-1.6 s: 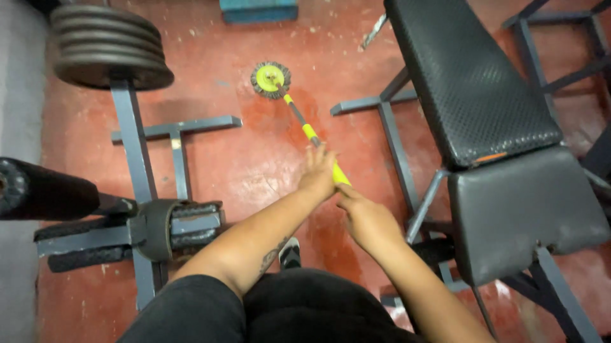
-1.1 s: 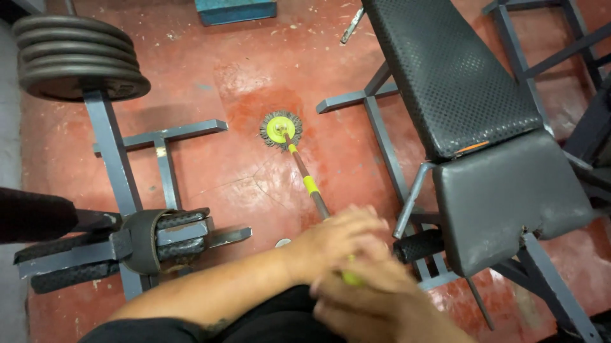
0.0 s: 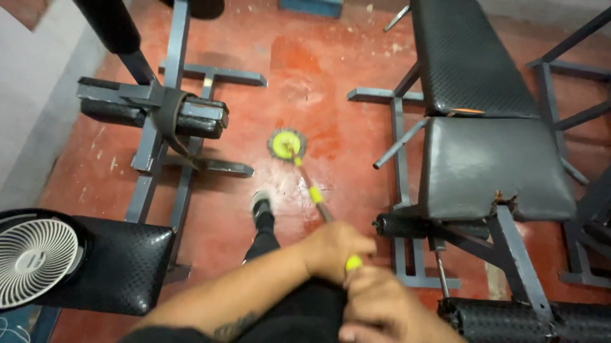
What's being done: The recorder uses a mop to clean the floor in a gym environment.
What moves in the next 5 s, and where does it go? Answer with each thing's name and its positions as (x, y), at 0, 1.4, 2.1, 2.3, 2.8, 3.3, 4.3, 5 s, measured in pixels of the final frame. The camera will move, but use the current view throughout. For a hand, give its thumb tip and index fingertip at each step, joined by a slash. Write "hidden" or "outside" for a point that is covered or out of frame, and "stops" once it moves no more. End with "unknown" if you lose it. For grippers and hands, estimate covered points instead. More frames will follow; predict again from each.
spin mop with lime-green head and grips: (315, 194) (277, 177) (198, 147) (181, 138) (198, 135) (232, 144) (267, 107) (237, 130)
left hand: (363, 274)/(364, 256) (317, 247)/(315, 237) (236, 226)/(241, 211) (217, 214)/(219, 200) (231, 209)/(230, 199) (246, 210)/(243, 197) (271, 158)/(266, 150) (237, 204)/(229, 191)
right hand: (343, 332)/(359, 323) (293, 285)/(309, 280) (167, 242)/(180, 243) (140, 223)/(150, 224) (162, 214)/(170, 219) (168, 197)/(177, 203) (216, 144)/(220, 148) (152, 207)/(163, 207)

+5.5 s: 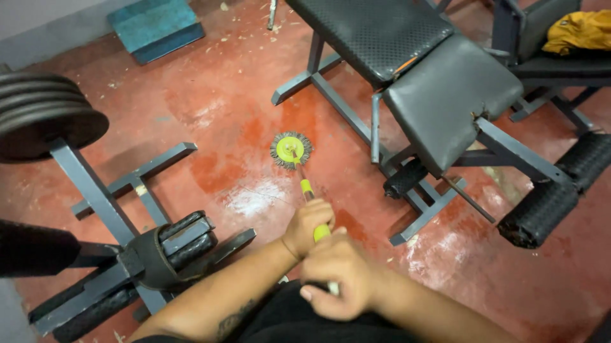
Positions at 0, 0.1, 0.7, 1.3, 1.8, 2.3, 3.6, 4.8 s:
spin mop with lime-green head and grips: (305, 186) (307, 192) (323, 157) (352, 203) (347, 179) (364, 216) (319, 250) (292, 294)
left hand: (345, 229)/(325, 228) (349, 243)/(328, 238) (337, 199)/(331, 193) (384, 270)/(368, 257) (359, 235)/(350, 225) (385, 277)/(380, 265) (374, 288)/(356, 277) (339, 312)/(327, 306)
right hand: (310, 299)/(318, 289) (308, 314)/(323, 306) (309, 230)/(314, 226) (352, 325)/(363, 318) (327, 265)/(336, 265) outside/(376, 332) outside outside

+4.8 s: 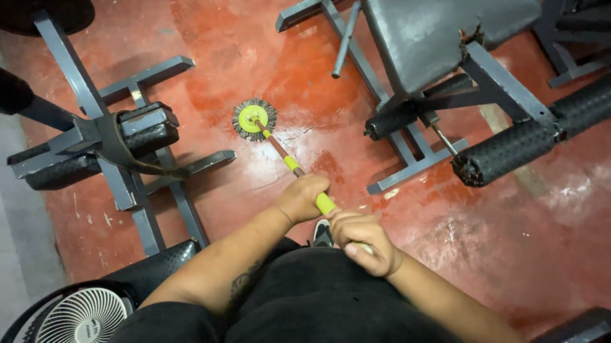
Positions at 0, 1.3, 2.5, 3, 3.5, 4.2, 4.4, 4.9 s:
spin mop with lime-green head and grips: (291, 163) (318, 235) (357, 281) (378, 289) (375, 256) (409, 258) (463, 321) (491, 326)
left hand: (333, 203)/(322, 196) (363, 281)/(352, 269) (398, 315)/(390, 301) (405, 330)/(395, 322) (384, 300)/(375, 291) (430, 300)/(416, 281) outside outside
right hand: (347, 252)/(347, 250) outside outside outside outside outside outside outside

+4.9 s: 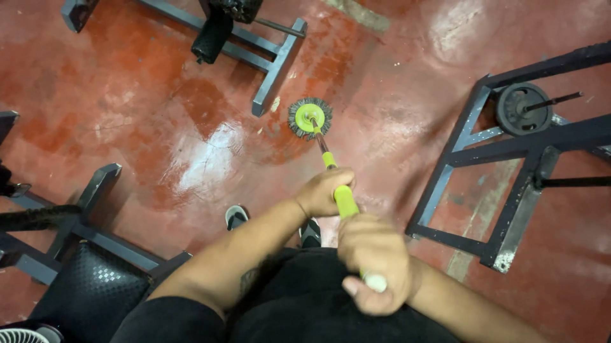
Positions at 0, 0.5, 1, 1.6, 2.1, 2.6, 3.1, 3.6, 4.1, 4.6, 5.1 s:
spin mop with lime-green head and grips: (328, 159) (312, 192) (262, 278) (264, 239) (272, 307) (283, 259) outside outside outside outside (319, 290)
left hand: (358, 205)/(346, 189) (334, 223)/(328, 214) (285, 330)/(290, 300) (278, 282)/(276, 279) outside (276, 292)/(277, 295) outside outside outside outside (388, 318)/(381, 305)
right hand: (346, 283)/(359, 272) (332, 308)/(342, 303) outside outside outside outside outside outside outside outside outside

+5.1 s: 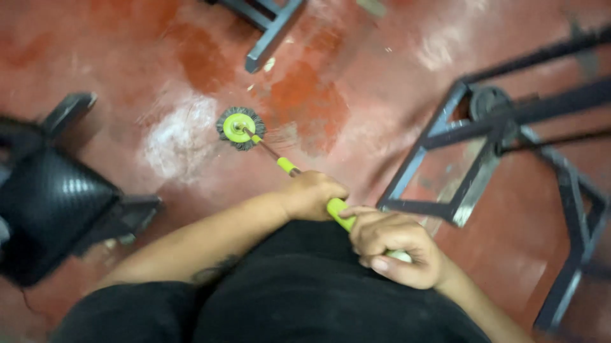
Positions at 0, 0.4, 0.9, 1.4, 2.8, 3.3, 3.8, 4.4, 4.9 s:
spin mop with lime-green head and grips: (285, 165) (321, 145) (328, 142) (336, 169) (362, 222) (320, 224) (373, 220) (385, 164) (461, 272)
left hand: (341, 219)/(337, 207) (381, 189)/(376, 178) (380, 168)/(370, 160) (393, 192)/(383, 179) (435, 235)/(426, 227) (378, 234)/(368, 231) (440, 233)/(424, 232) (399, 188)/(396, 179) (511, 270)/(501, 269)
right hand: (378, 270)/(371, 265) (476, 240)/(463, 226) (440, 219)/(444, 202) (445, 230)/(448, 215) (534, 315)/(529, 291) (425, 304)/(418, 285) (511, 340)/(504, 326) (462, 259)/(462, 247) outside

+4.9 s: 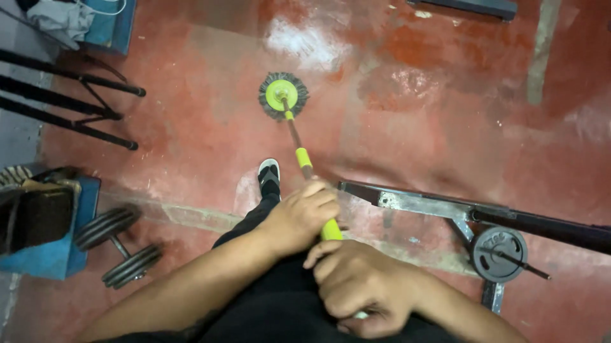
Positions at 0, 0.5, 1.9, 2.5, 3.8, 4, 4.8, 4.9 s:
spin mop with lime-green head and grips: (303, 157) (281, 127) (202, 107) (199, 77) (155, 53) (171, 76) (220, 93) (241, 122)
left hand: (336, 225)/(332, 215) (310, 169)/(308, 165) (274, 173)/(274, 159) (249, 133)/(247, 125) (205, 106)/(210, 103) (222, 137)/(227, 132) (244, 155)/(250, 151) (256, 206)/(258, 196)
right hand: (342, 331)/(367, 308) (311, 225)/(317, 220) (237, 214)/(254, 204) (224, 168)/(230, 164) (133, 134)/(154, 141) (133, 163)/(152, 177) (169, 180)/(181, 191) (182, 223)/(197, 237)

